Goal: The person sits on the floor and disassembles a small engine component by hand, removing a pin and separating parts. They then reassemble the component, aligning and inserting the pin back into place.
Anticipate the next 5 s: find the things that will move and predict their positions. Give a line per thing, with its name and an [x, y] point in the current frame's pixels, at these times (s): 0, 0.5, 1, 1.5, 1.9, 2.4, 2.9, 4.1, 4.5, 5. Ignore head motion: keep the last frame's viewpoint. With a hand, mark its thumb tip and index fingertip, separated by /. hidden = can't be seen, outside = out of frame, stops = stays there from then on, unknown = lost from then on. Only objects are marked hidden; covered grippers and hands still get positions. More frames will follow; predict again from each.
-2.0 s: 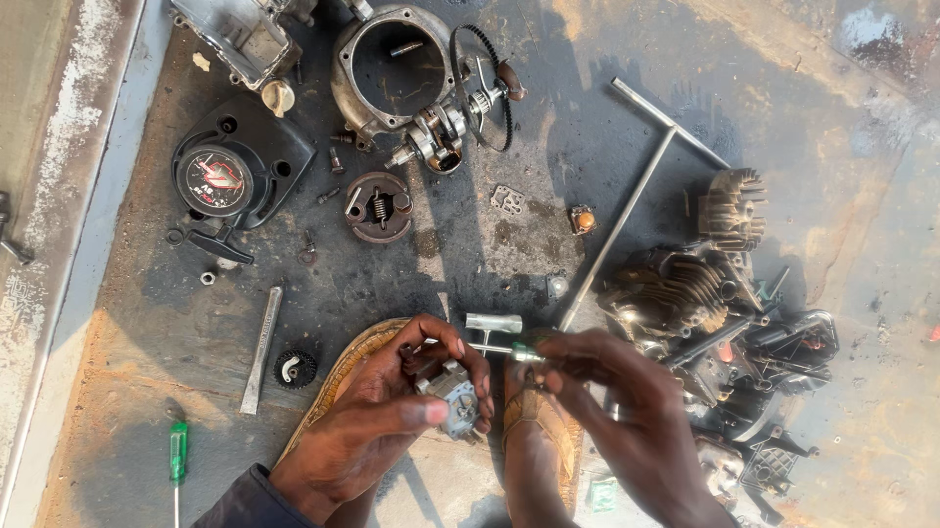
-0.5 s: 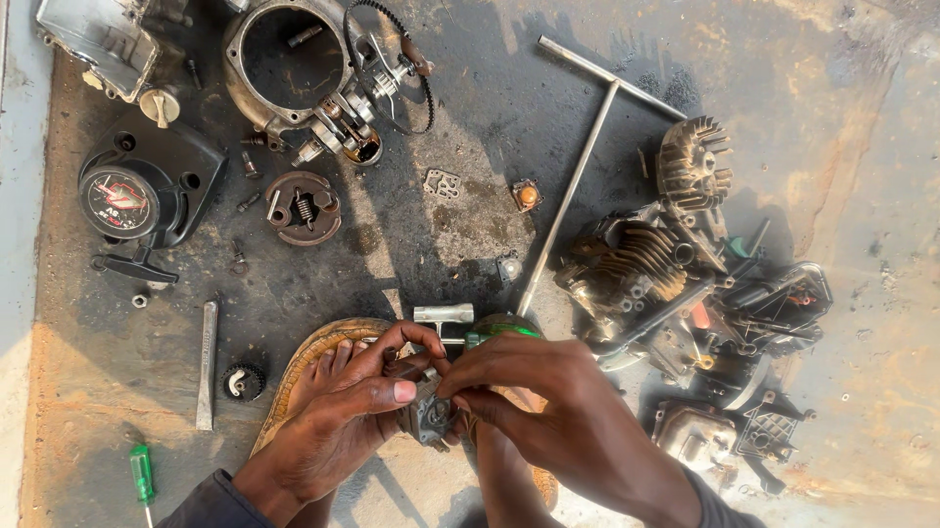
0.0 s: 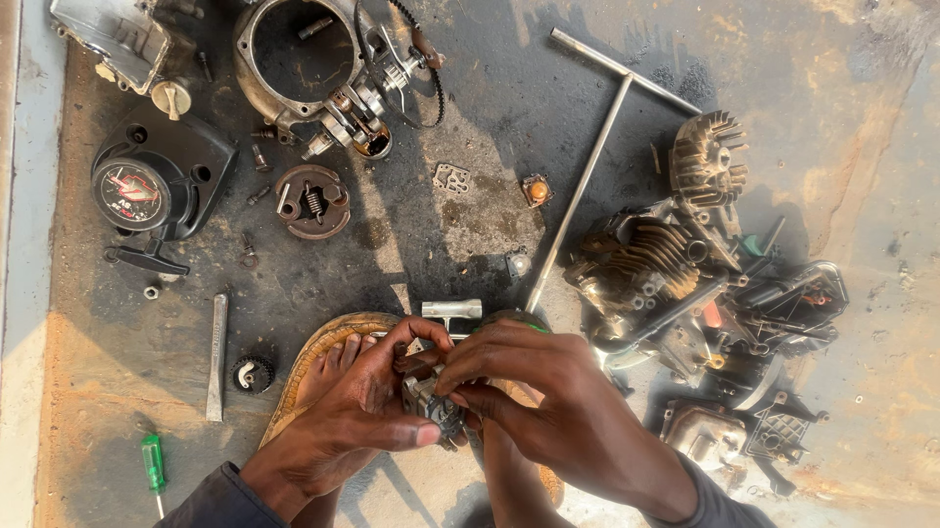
small metal carburetor body: [430, 400] [423, 398] [420, 414] [427, 441] [424, 447] [421, 453] [409, 439] [385, 438] [378, 425] [384, 421]
left hand: [424, 432]/[440, 341] [423, 439]/[437, 345] [429, 466]/[450, 362] [426, 502]/[455, 388] [410, 507]/[457, 386] [422, 506]/[457, 395] [404, 480]/[435, 377] [366, 457]/[401, 370] [357, 436]/[397, 365] [363, 427]/[399, 363]
right hand: [459, 406]/[440, 386] [463, 406]/[442, 383] [454, 443]/[448, 395] [468, 479]/[466, 435] [473, 477]/[463, 437] [456, 475]/[444, 433] [444, 503]/[435, 439] [428, 490]/[421, 413] [424, 485]/[419, 467] [434, 466]/[429, 483]

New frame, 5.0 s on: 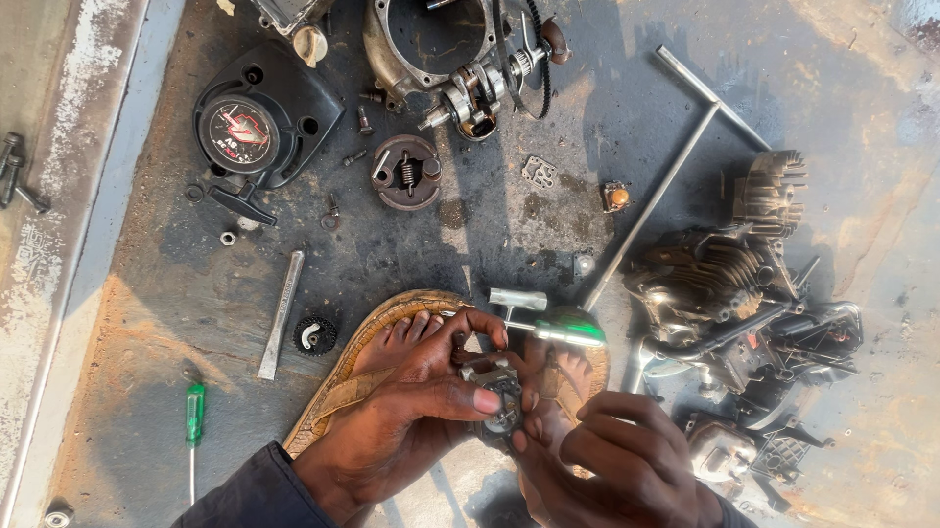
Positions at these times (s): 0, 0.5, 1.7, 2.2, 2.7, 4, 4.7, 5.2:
small metal carburetor body: [493, 396] [511, 410] [463, 363] [469, 360] [492, 366] [485, 367] [489, 384] [491, 384]
black diaphragm with metal disc: [585, 264] [585, 264] [583, 266] [572, 287] [508, 370] [496, 381] [497, 401] [500, 405]
left hand: [484, 398]/[501, 343] [497, 437]/[537, 363] [457, 363]/[468, 309] [465, 360]/[475, 310] [477, 353]/[487, 319] [481, 406]/[496, 326] [485, 420]/[502, 336] [485, 408]/[507, 338]
right hand: [514, 447]/[522, 461] [542, 477]/[579, 494] [579, 277]/[589, 252] [580, 295]/[574, 282] [516, 395]/[520, 388] [517, 389]/[515, 377] [516, 427]/[511, 386] [513, 429]/[517, 393]

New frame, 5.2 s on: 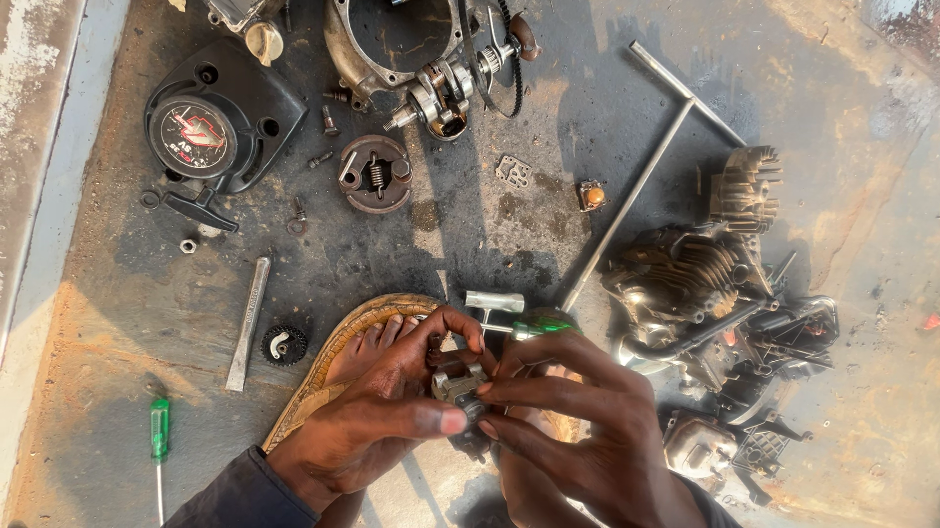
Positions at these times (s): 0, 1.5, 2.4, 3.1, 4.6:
black diaphragm with metal disc: [473, 414] [478, 411] [511, 381] [471, 426] [489, 423]
left hand: [453, 420]/[479, 344] [471, 449]/[482, 345] [464, 451]/[476, 344] [463, 463]/[481, 350] [479, 463]/[481, 351]
right hand: [486, 438]/[489, 401] [495, 414]/[491, 391] [528, 383]/[519, 369] [497, 472]/[505, 442] [500, 465]/[497, 446]

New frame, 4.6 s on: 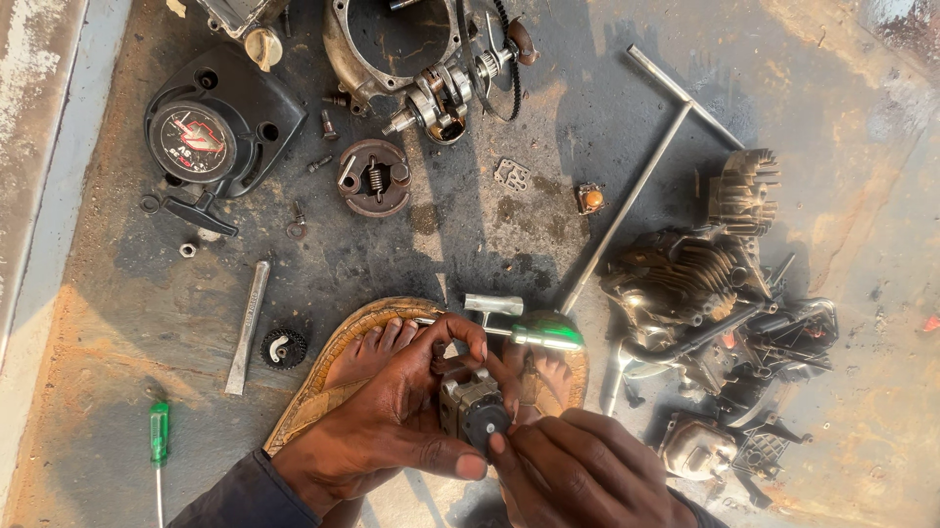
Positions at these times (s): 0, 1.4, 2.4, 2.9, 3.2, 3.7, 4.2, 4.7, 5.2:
small metal carburetor body: [473, 406] [469, 396] hidden hidden hidden [445, 350] [437, 357] [434, 360] [440, 373]
left hand: [477, 466]/[479, 354] [472, 441]/[469, 348] [499, 383]/[495, 294] unknown
right hand: [499, 468]/[496, 448] [497, 456]/[492, 442] [483, 421]/[499, 376] unknown

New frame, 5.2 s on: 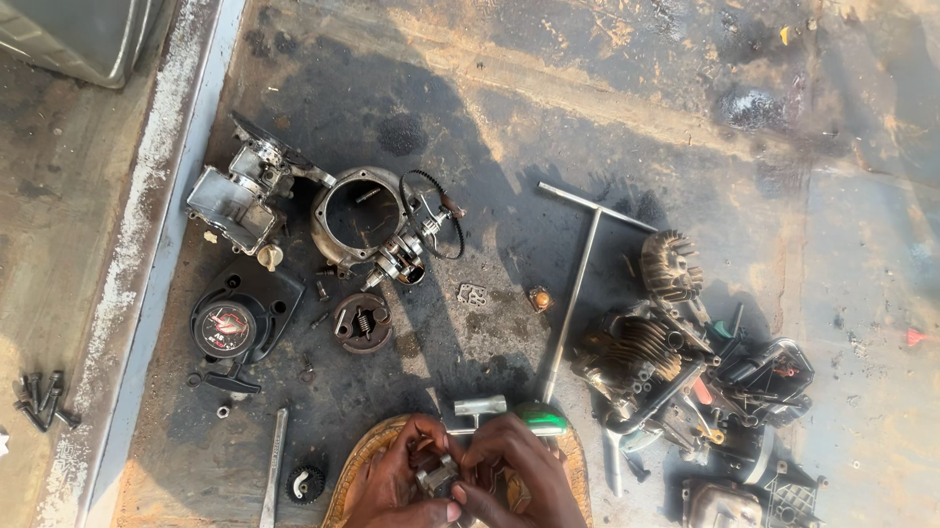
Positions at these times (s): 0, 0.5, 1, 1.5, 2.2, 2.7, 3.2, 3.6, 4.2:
small metal carburetor body: [439, 480] [440, 488] [440, 490] [440, 490] [447, 502] [447, 497] [448, 497] [448, 490] [445, 486]
black diaphragm with metal disc: hidden hidden hidden hidden [462, 524] [461, 519] [461, 516] [462, 509] [458, 503]
left hand: [444, 508]/[443, 446] [448, 525]/[450, 455] outside/[454, 451] [443, 523]/[450, 452] outside/[455, 459] [437, 525]/[457, 455] outside/[457, 446] outside/[456, 446] [458, 522]/[454, 452]
right hand: [455, 491]/[472, 466] [462, 519]/[457, 495] [459, 526]/[457, 495] outside/[459, 496] outside/[466, 496] [465, 518]/[470, 491] [470, 504]/[473, 490] [471, 512]/[479, 491] [466, 512]/[480, 493]

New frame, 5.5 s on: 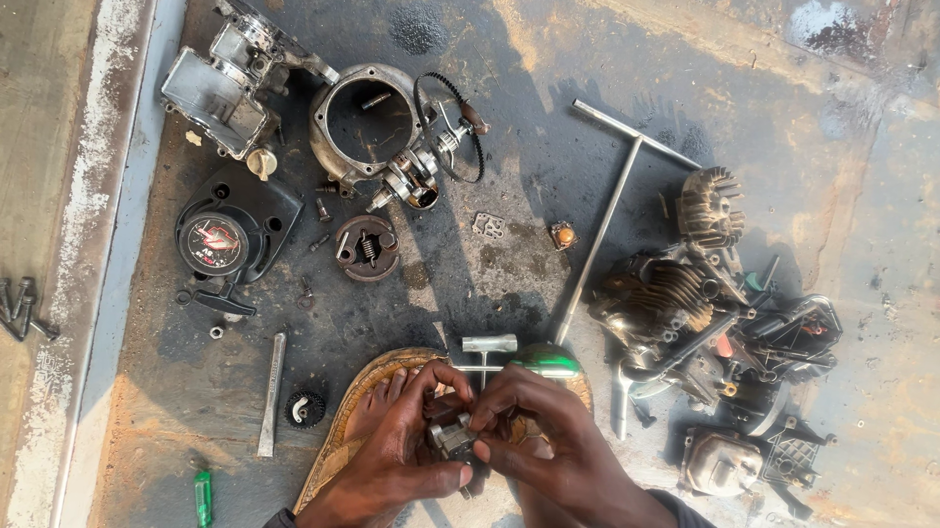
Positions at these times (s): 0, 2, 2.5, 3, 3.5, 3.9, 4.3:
small metal carburetor body: [452, 439] hidden hidden hidden [433, 394] [442, 403] [448, 419]

